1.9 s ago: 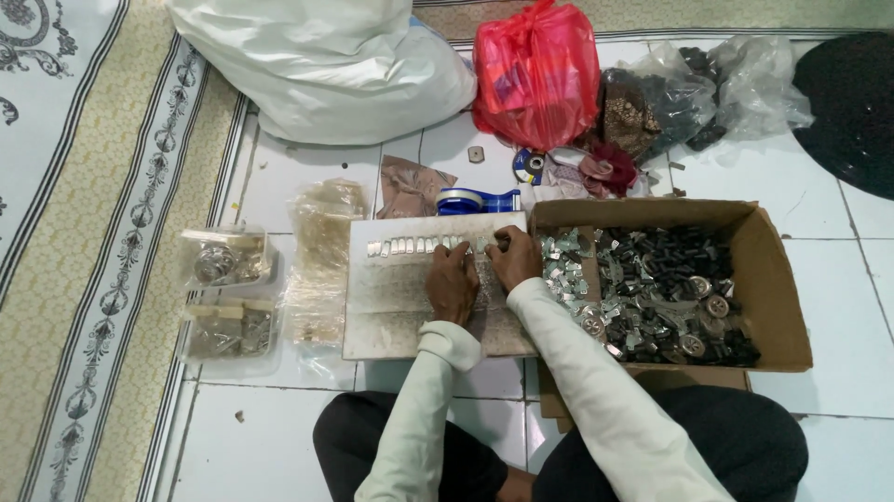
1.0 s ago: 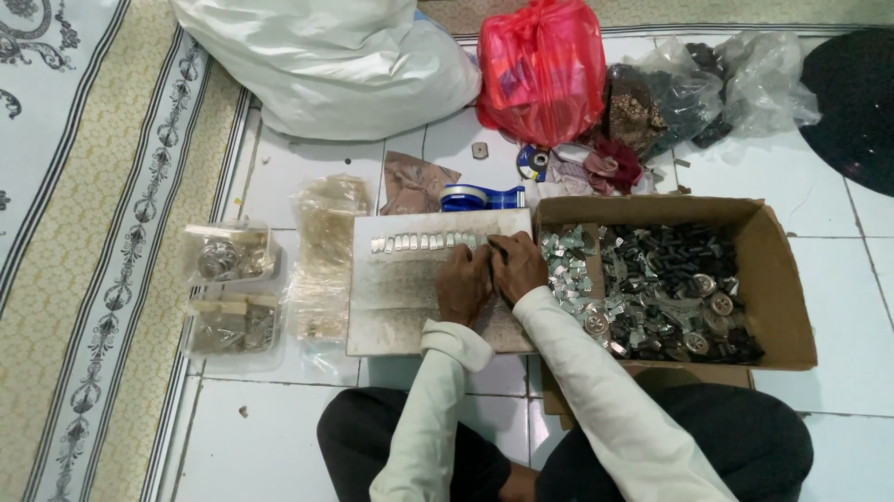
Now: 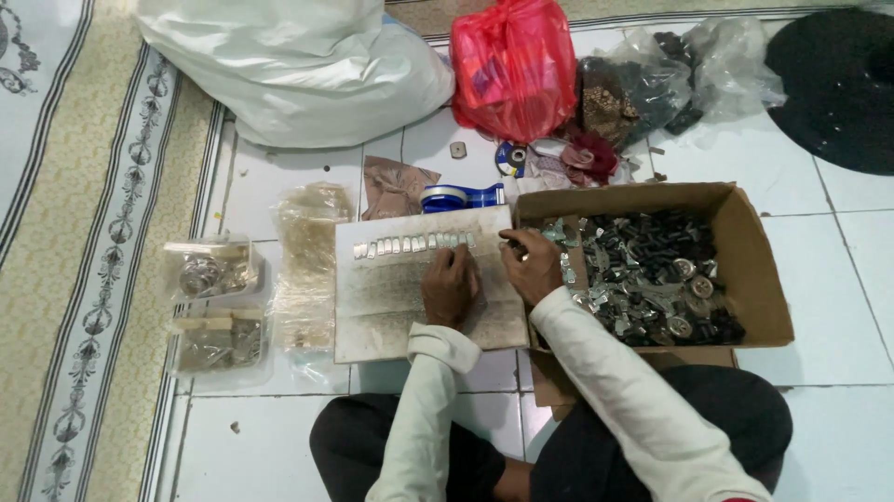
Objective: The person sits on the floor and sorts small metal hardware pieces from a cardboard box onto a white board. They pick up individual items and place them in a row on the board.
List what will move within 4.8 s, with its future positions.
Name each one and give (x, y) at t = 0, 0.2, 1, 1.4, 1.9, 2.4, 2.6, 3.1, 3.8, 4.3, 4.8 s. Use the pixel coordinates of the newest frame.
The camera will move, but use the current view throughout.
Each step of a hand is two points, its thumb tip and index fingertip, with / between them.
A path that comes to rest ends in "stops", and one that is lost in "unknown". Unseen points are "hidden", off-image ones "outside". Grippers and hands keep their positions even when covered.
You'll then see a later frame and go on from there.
small silver metal clip: hidden hidden hidden hidden hidden hidden hidden (537, 247) (535, 250) (468, 237) (473, 241)
small silver metal clip: hidden hidden hidden hidden hidden hidden hidden (559, 257) (566, 249) (499, 236) (484, 237)
left hand: (468, 259)/(467, 251) (482, 263)/(485, 254) (547, 274)/(545, 270) (553, 259)/(555, 253) (548, 248)/(554, 243) (550, 251)/(556, 246) (551, 248)/(557, 245) (551, 241)/(554, 236) (553, 242)/(556, 236) (475, 245)/(470, 237) (480, 244)/(478, 238)
right hand: (502, 246)/(498, 234) (576, 258)/(574, 250) (573, 270)/(577, 261) (582, 263)/(571, 259) (579, 273)/(577, 273) (577, 272)/(577, 275) (569, 273)/(570, 269) (566, 264)/(557, 256) (569, 251)/(571, 249) (499, 239)/(504, 237) (489, 238)/(488, 235)

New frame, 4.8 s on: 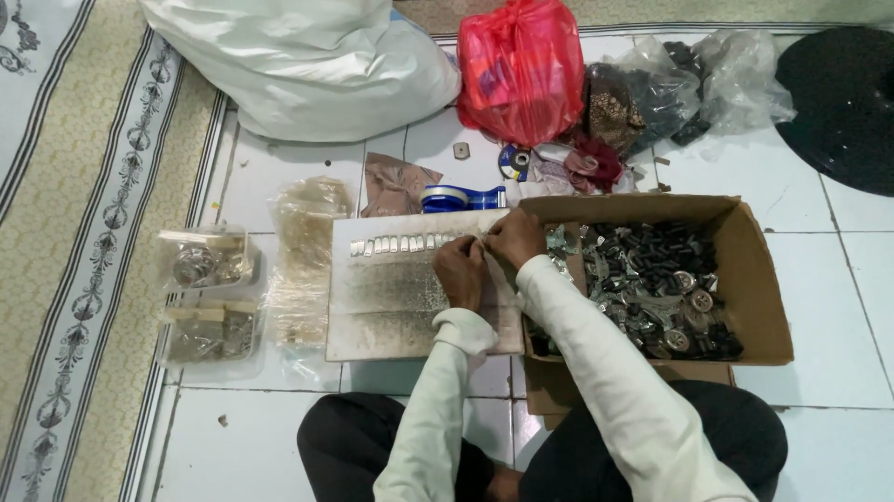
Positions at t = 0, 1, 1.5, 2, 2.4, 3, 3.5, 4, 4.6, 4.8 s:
small silver metal clip: (483, 237) (488, 240) (489, 236) (488, 237) (492, 237) (499, 236) stops
left hand: (479, 244)/(477, 238) (477, 243)/(473, 234) (477, 247)/(474, 236) (474, 249)/(472, 234) (464, 251)/(463, 232) (447, 273)/(447, 261) (460, 271)/(459, 260) (547, 295)/(541, 296) stops
right hand: (489, 238)/(488, 236) (499, 233)/(500, 229) (489, 245)/(479, 223) (487, 249)/(478, 228) (483, 253)/(478, 232) (465, 250)/(466, 232) (590, 278)/(581, 269) (560, 286)/(561, 286) (564, 284)/(560, 283) (570, 288)/(569, 287)

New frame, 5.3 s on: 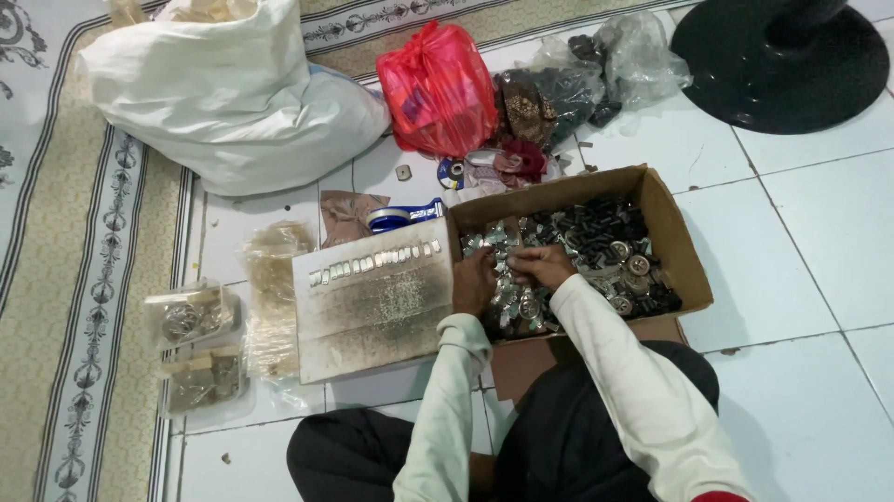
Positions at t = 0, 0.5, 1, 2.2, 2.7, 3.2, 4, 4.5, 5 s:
small silver metal clip: (493, 251) (497, 251) (495, 249) (493, 251) (489, 242) (363, 285) (327, 291) stops
small silver metal clip: (508, 255) (505, 252) (502, 255) (502, 254) (508, 244) (391, 285) (330, 291) stops
left hand: (488, 266)/(496, 251) (497, 258)/(497, 245) (493, 255)/(493, 244) (487, 253)/(491, 243) (488, 245)/(483, 237) (363, 288)/(357, 282) (324, 297)/(324, 293) (333, 299)/(319, 292) (335, 298)/(322, 291)
right hand: (505, 262)/(510, 256) (506, 257)/(506, 253) (501, 261)/(503, 254) (501, 260)/(500, 250) (505, 249)/(507, 247) (389, 292)/(394, 288) (332, 289)/(338, 283) (343, 290)/(344, 280) (345, 291)/(343, 283)

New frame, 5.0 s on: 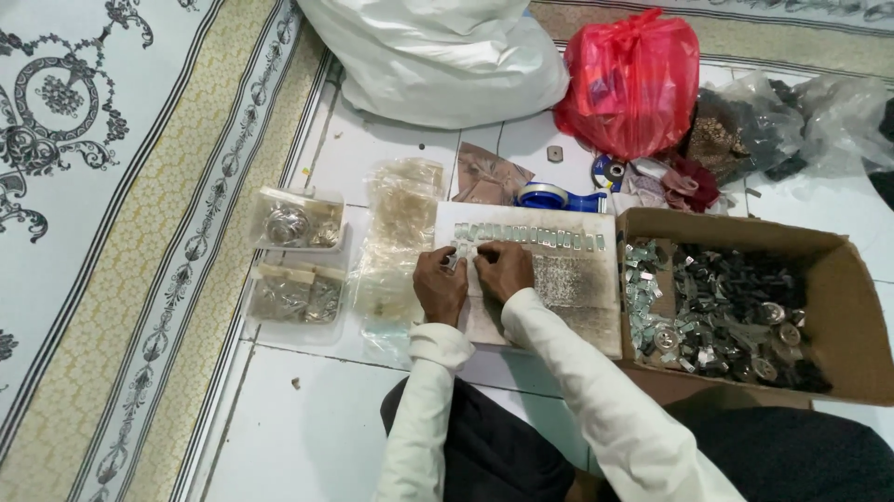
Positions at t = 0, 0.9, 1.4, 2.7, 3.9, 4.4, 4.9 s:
small silver metal clip: hidden hidden hidden (674, 274) (488, 254) (480, 248) (478, 251)
small silver metal clip: hidden hidden hidden (679, 280) (508, 257) (491, 250) (490, 251)
left hand: (464, 262)/(453, 250) (491, 265)/(490, 255) (629, 310)/(633, 305) (668, 278)/(672, 268) (485, 260)/(486, 253) (475, 251)/(476, 243) (474, 265)/(477, 262)
right hand: (481, 259)/(478, 249) (616, 281)/(612, 266) (650, 306)/(641, 301) (671, 288)/(670, 276) (507, 260)/(510, 255) (490, 252)/(489, 246) (499, 252)/(502, 245)

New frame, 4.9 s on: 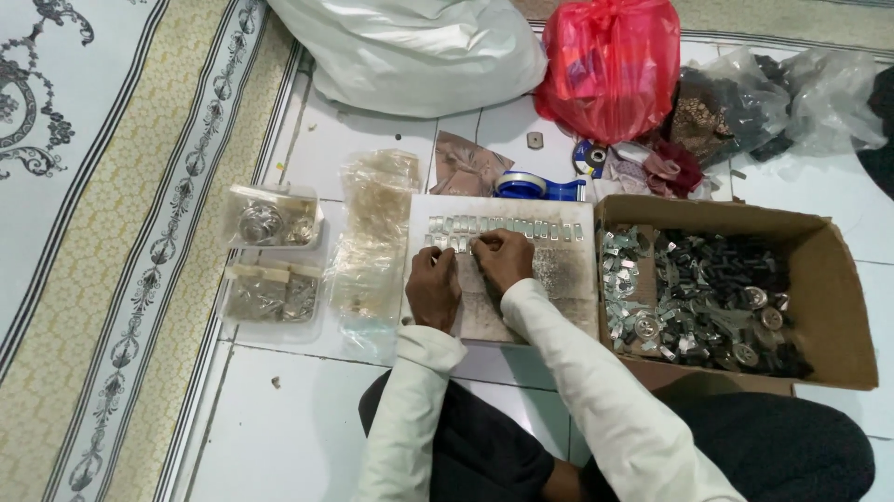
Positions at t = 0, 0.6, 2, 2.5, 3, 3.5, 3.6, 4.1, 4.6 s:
small silver metal clip: hidden hidden hidden (622, 256) (627, 264) (630, 265) (631, 265) (633, 260) (485, 253)
small silver metal clip: hidden hidden hidden (632, 265) (638, 271) (642, 269) (641, 268) (644, 272) (550, 273)
left hand: (449, 258)/(452, 255) (445, 258)/(448, 253) (601, 283)/(593, 284) (624, 261)/(620, 248) (629, 267)/(628, 263) (623, 270)/(627, 259) (624, 271)/(630, 261) (629, 267)/(632, 253) (490, 254)/(480, 250)
right hand: (476, 244)/(479, 237) (479, 251)/(478, 239) (618, 280)/(619, 270) (635, 271)/(629, 261) (641, 273)/(638, 267) (643, 274)/(641, 273) (642, 274)/(642, 275) (643, 277)/(645, 275) (551, 280)/(552, 275)

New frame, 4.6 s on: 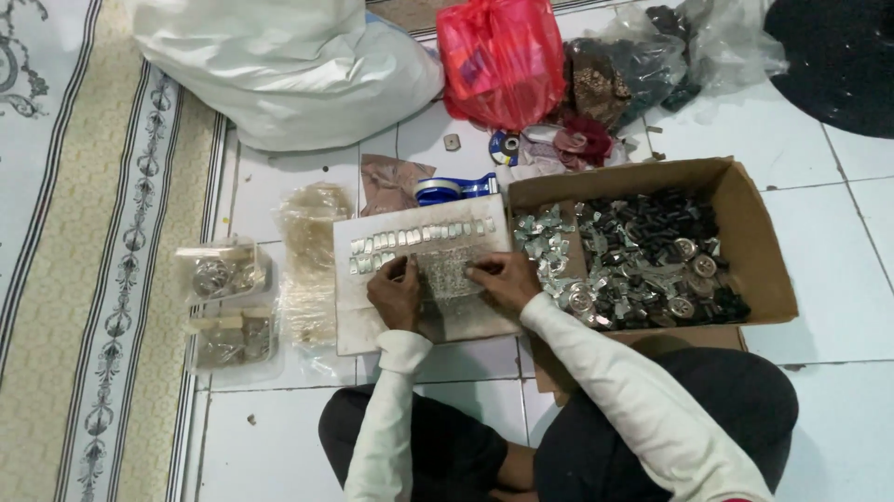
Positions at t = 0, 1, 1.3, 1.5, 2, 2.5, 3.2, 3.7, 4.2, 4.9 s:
small silver metal clip: (409, 259) (399, 258) (396, 255) (394, 254) (391, 253) (392, 254) stops
small silver metal clip: (468, 266) (406, 255) stops
left hand: (414, 259)/(405, 257) (406, 264)/(398, 260) (402, 262)/(401, 260) (401, 265)/(397, 261) (406, 264)/(399, 261) (406, 263)/(400, 256) (405, 263)/(402, 257) (405, 263)/(402, 255) (403, 265)/(402, 257) (516, 258)/(525, 241)
right hand: (468, 273)/(472, 267) (413, 261)/(411, 250) (407, 259)/(407, 250) (412, 251)/(411, 245) (418, 256)/(417, 245) (417, 255)/(417, 246) (419, 263)/(414, 254) (416, 260)/(414, 252) (552, 250)/(545, 241) (547, 259)/(542, 254)

